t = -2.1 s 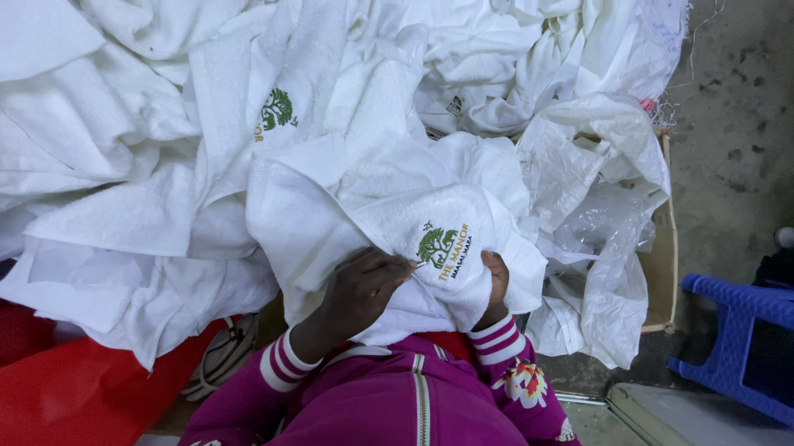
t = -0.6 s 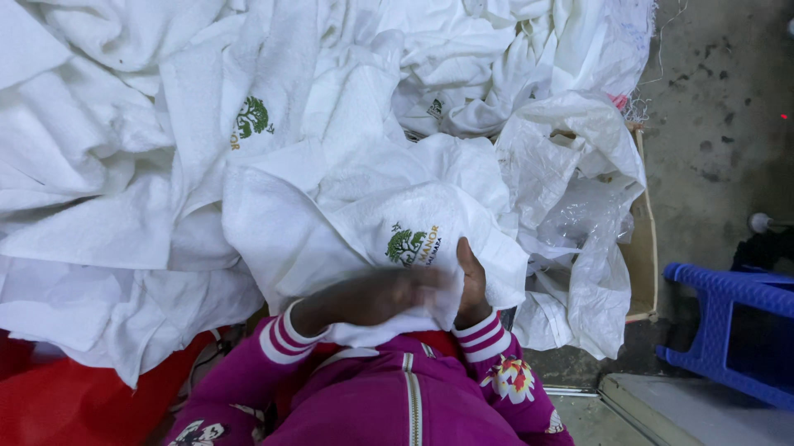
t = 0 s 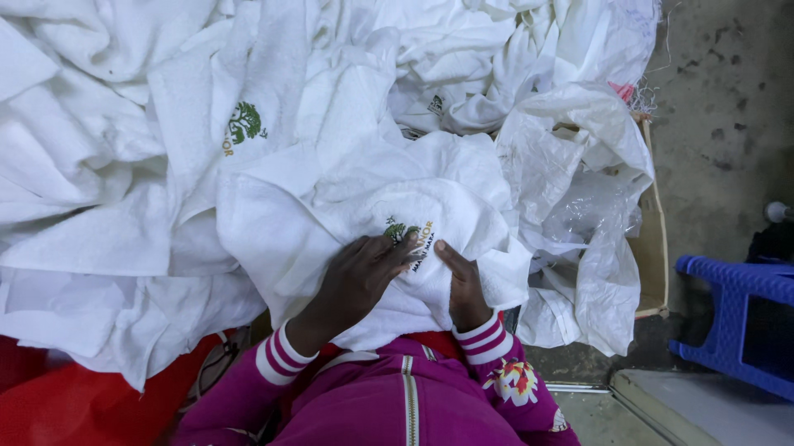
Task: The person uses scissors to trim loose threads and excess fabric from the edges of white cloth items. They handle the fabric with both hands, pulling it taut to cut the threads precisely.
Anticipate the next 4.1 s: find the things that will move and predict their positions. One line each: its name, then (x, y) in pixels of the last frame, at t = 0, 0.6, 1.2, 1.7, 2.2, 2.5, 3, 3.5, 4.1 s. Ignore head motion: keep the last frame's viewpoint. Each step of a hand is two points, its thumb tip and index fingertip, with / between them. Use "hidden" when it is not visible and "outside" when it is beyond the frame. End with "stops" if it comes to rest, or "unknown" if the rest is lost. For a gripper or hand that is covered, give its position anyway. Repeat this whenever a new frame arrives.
small metal thread snips: (407, 256) (413, 256) (381, 208) (407, 244) stops
left hand: (410, 275)/(421, 248) (408, 268)/(417, 255) (400, 248)/(399, 215) (412, 266)/(418, 233) (411, 261)/(416, 237) (410, 258)/(415, 236) (409, 260)/(416, 238) (405, 256)/(411, 243) (410, 256)/(416, 234)
right hand: (450, 258)/(446, 242) (446, 256)/(441, 241) (444, 267)/(437, 255) (452, 261)/(442, 253) (447, 264)/(441, 253) (449, 264)/(442, 256) (450, 266)/(441, 257) (451, 264)/(440, 257) (438, 274)/(432, 260)

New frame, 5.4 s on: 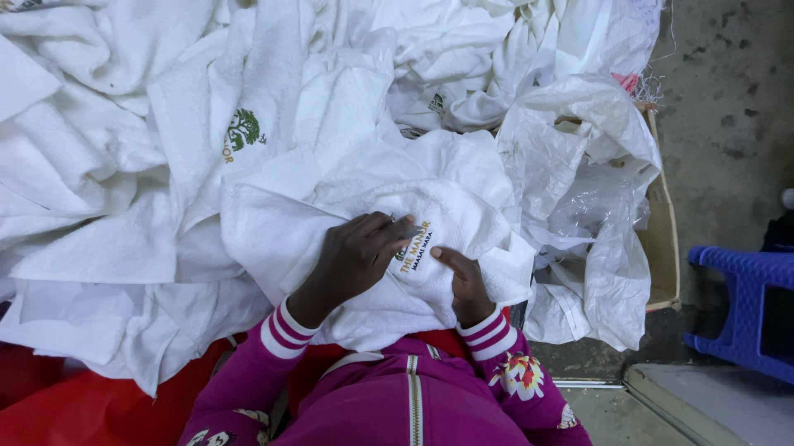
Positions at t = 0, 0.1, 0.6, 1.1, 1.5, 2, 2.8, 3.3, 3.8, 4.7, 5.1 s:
small metal thread snips: (409, 232) (412, 229) hidden hidden hidden (393, 266) (411, 253) (366, 255) (371, 237) hidden hidden
white embroidery backing scrap: hidden hidden hidden hidden (420, 274) (428, 259) (441, 247) (572, 241) (561, 238) stops
white embroidery backing scrap: hidden hidden hidden hidden hidden hidden hidden (416, 270) (403, 250) (421, 281) (435, 264)
left hand: (408, 246)/(415, 229) (408, 247)/(415, 226) (398, 327)/(402, 325) (365, 234)/(377, 214) (364, 274)/(368, 279) (395, 268)/(398, 249) (431, 268)/(414, 253) (400, 260)/(394, 257) (401, 246)/(404, 242) (328, 228)/(324, 237) (415, 266)/(393, 255)
right hand: (445, 264)/(430, 261) (442, 263)/(429, 259) (462, 243)/(448, 240) (477, 266)/(465, 239) (483, 310)/(454, 300) (433, 272)/(455, 240) (438, 260)/(445, 279) (589, 224)/(590, 233) (408, 269)/(402, 239) (431, 253)/(426, 256) (470, 228)/(460, 224)

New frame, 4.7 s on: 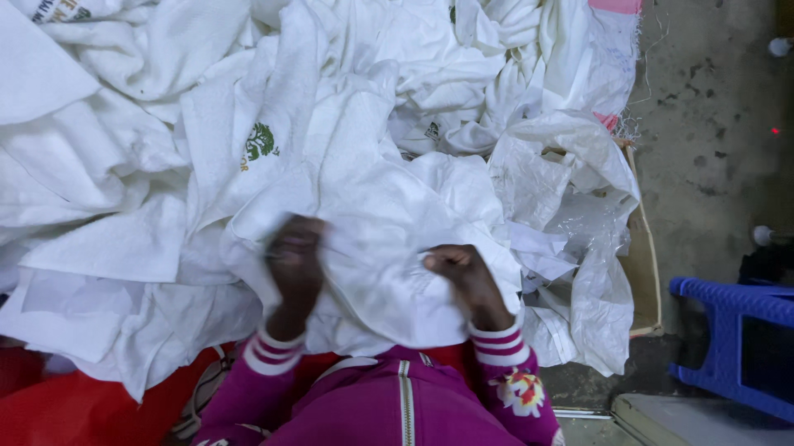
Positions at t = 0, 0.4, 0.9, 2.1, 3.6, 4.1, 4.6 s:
small metal thread snips: hidden hidden (376, 266) hidden hidden (58, 267) (197, 257)
white towel with embroidered logo: (370, 260) (372, 248) (370, 247) (369, 243) (354, 234) (237, 215) (305, 216)
white towel with embroidered logo: hidden hidden hidden hidden hidden (410, 253) (543, 208)
white embroidery backing scrap: (416, 291) (429, 275) (410, 285) (431, 272) (530, 242) stops
left hand: (334, 235)/(328, 244) (411, 277)/(390, 266) (402, 275)/(395, 285) (416, 326)/(415, 325) (315, 262)/(316, 256) (96, 256)/(98, 238) (259, 269)/(231, 247)
right hand: (426, 266)/(421, 269) (463, 243)/(453, 240) (407, 256)/(408, 247) (429, 226)/(430, 233) (554, 243)/(552, 235) (404, 282)/(425, 251) (620, 253)/(604, 211)

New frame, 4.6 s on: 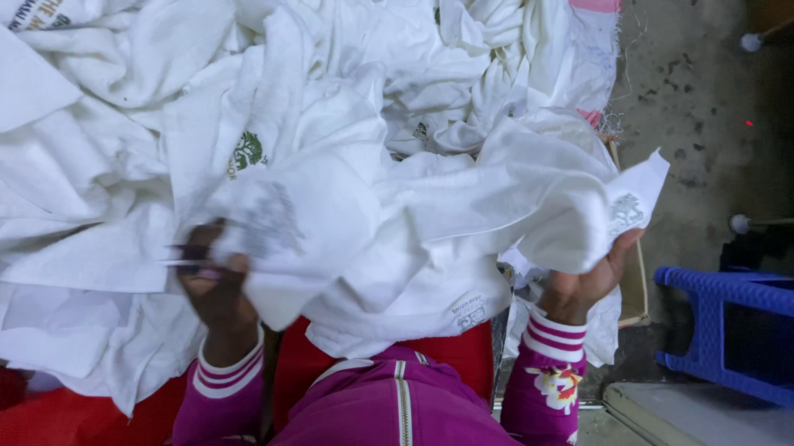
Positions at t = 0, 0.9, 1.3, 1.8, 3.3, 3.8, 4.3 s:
small metal thread snips: (189, 260) hidden hidden (299, 241) (405, 277) stops
white towel with embroidered logo: (298, 217) (341, 166) stops
white towel with embroidered logo: (533, 204) (403, 262) (424, 285) (395, 270) (394, 261) stops
left hand: (252, 272)/(223, 250) (350, 247)/(345, 256) (328, 278)/(329, 264) (338, 245)/(317, 211) (406, 293)/(410, 272) stops
right hand: (609, 246)/(592, 206) (413, 312)/(426, 237) (487, 252)/(472, 237) (429, 294)/(425, 257) (422, 262)/(425, 246) (421, 265)/(420, 249) (428, 264)/(429, 245)

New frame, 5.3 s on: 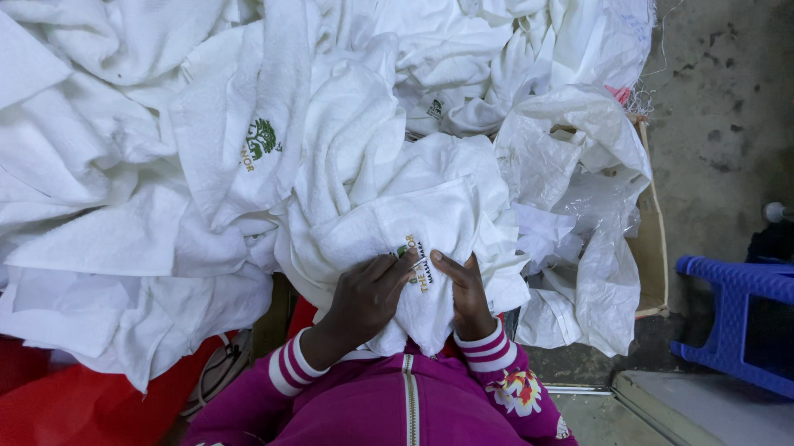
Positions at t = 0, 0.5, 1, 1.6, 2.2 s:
small metal thread snips: (407, 268) (409, 283) stops
left hand: (414, 279)/(419, 263) (411, 297)/(412, 278) (411, 295)/(414, 275) (409, 297)/(409, 284) (405, 290)/(407, 278)

